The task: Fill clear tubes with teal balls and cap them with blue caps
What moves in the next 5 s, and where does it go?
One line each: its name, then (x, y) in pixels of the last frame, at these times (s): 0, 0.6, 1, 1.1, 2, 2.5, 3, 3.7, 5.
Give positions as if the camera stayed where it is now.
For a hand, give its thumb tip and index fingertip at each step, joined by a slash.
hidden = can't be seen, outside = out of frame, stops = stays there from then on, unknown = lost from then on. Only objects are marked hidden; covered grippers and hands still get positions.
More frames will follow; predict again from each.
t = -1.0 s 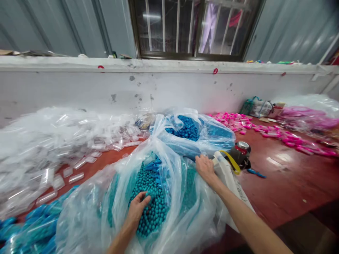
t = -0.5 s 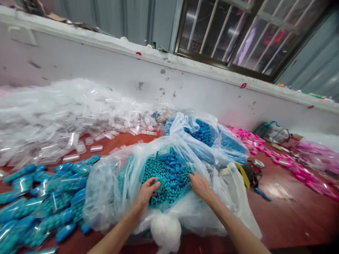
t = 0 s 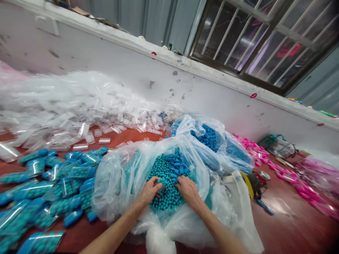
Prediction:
clear plastic tube: (159, 187) (160, 188) (161, 189) (162, 189) (167, 190) hidden hidden (164, 197) (161, 195)
blue tube cap: hidden (171, 183) (168, 182) (167, 183) (173, 179) (171, 182) (169, 184) (168, 188) (163, 185)
left hand: (164, 184)/(162, 183) (165, 185)/(163, 183) (167, 187)/(164, 187) (167, 186)/(164, 187) (171, 183)/(165, 180) unknown
right hand: (178, 183)/(176, 183) (176, 182)/(177, 179) (169, 180)/(170, 174) (167, 184)/(164, 181) (175, 184)/(172, 175) unknown

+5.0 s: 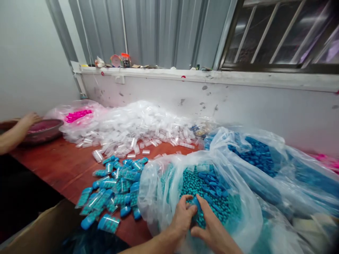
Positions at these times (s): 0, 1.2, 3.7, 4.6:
clear plastic tube: hidden hidden (195, 184) (188, 188)
left hand: (198, 206)/(194, 199) (145, 168)/(143, 160) (205, 186)/(201, 183) (189, 183)/(186, 184)
right hand: (194, 223)/(193, 197) (195, 181)/(192, 178) (207, 197)/(206, 193) (189, 192)/(189, 189)

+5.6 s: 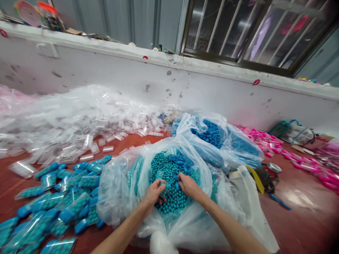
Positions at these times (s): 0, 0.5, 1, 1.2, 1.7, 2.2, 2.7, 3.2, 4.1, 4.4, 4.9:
clear plastic tube: (163, 189) (163, 191) (157, 192) (159, 196) (162, 198) (163, 196) (162, 199) (163, 202) (152, 202) (128, 211) (70, 231)
blue tube cap: (179, 179) (179, 181) (174, 187) (171, 186) (165, 189) (165, 187) (164, 189) (162, 191) (150, 194) (124, 206) (55, 238)
left hand: (167, 184)/(166, 184) (168, 187)/(166, 186) (162, 188)/(161, 186) (164, 190)/(162, 188) (168, 192)/(164, 183) (170, 190)/(167, 184) (167, 189)/(163, 185) (170, 192)/(167, 188) (155, 195)/(155, 191) (105, 171)/(98, 158) (165, 184)/(166, 177)
right hand: (182, 182)/(179, 180) (179, 180)/(176, 177) (177, 194)/(173, 197) (171, 190)/(169, 188) (171, 188)/(166, 195) (175, 189)/(171, 186) (161, 210)/(162, 181) (157, 211)/(161, 184) (151, 224)/(153, 187) (163, 177)/(162, 172) (168, 182)/(167, 184)

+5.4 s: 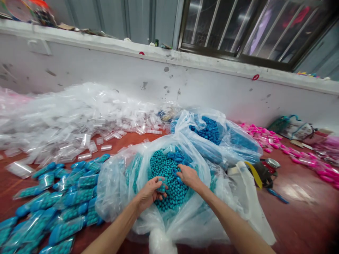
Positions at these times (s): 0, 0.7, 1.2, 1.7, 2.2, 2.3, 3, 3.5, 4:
blue tube cap: (179, 171) (173, 174) (170, 175) (174, 175) (172, 177) (171, 178) (168, 177) (170, 178) (168, 180)
left hand: (164, 181)/(164, 180) (162, 181)/(161, 180) (164, 180)/(164, 178) (164, 182)/(162, 180) (166, 178)/(165, 178) (167, 179)/(166, 179) (168, 182)/(168, 179) stops
right hand: (179, 173)/(178, 170) (175, 175)/(171, 175) (168, 176)/(165, 177) (175, 176)/(172, 178) (170, 176)/(171, 178) (170, 175)/(170, 177) (171, 178)/(171, 181) (172, 178)/(171, 182) (173, 180)/(168, 179)

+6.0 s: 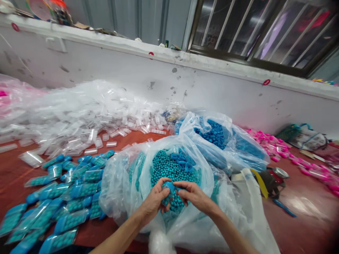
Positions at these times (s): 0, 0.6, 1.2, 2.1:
left hand: (172, 188)/(171, 183) (164, 183)/(171, 181) (168, 194)/(169, 181) (169, 187)/(167, 177)
right hand: (175, 193)/(170, 186) (177, 187)/(174, 178) (179, 186)/(178, 177) (164, 210)/(167, 174)

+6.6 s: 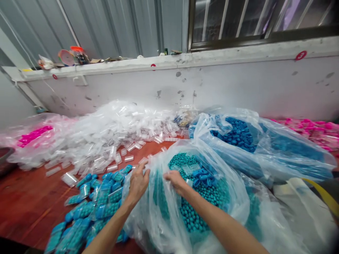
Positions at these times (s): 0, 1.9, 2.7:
left hand: (147, 169)/(147, 162) (176, 180)/(180, 177) (181, 200)/(184, 184)
right hand: (164, 177)/(164, 178) (170, 186)/(166, 190) (194, 195)/(191, 197)

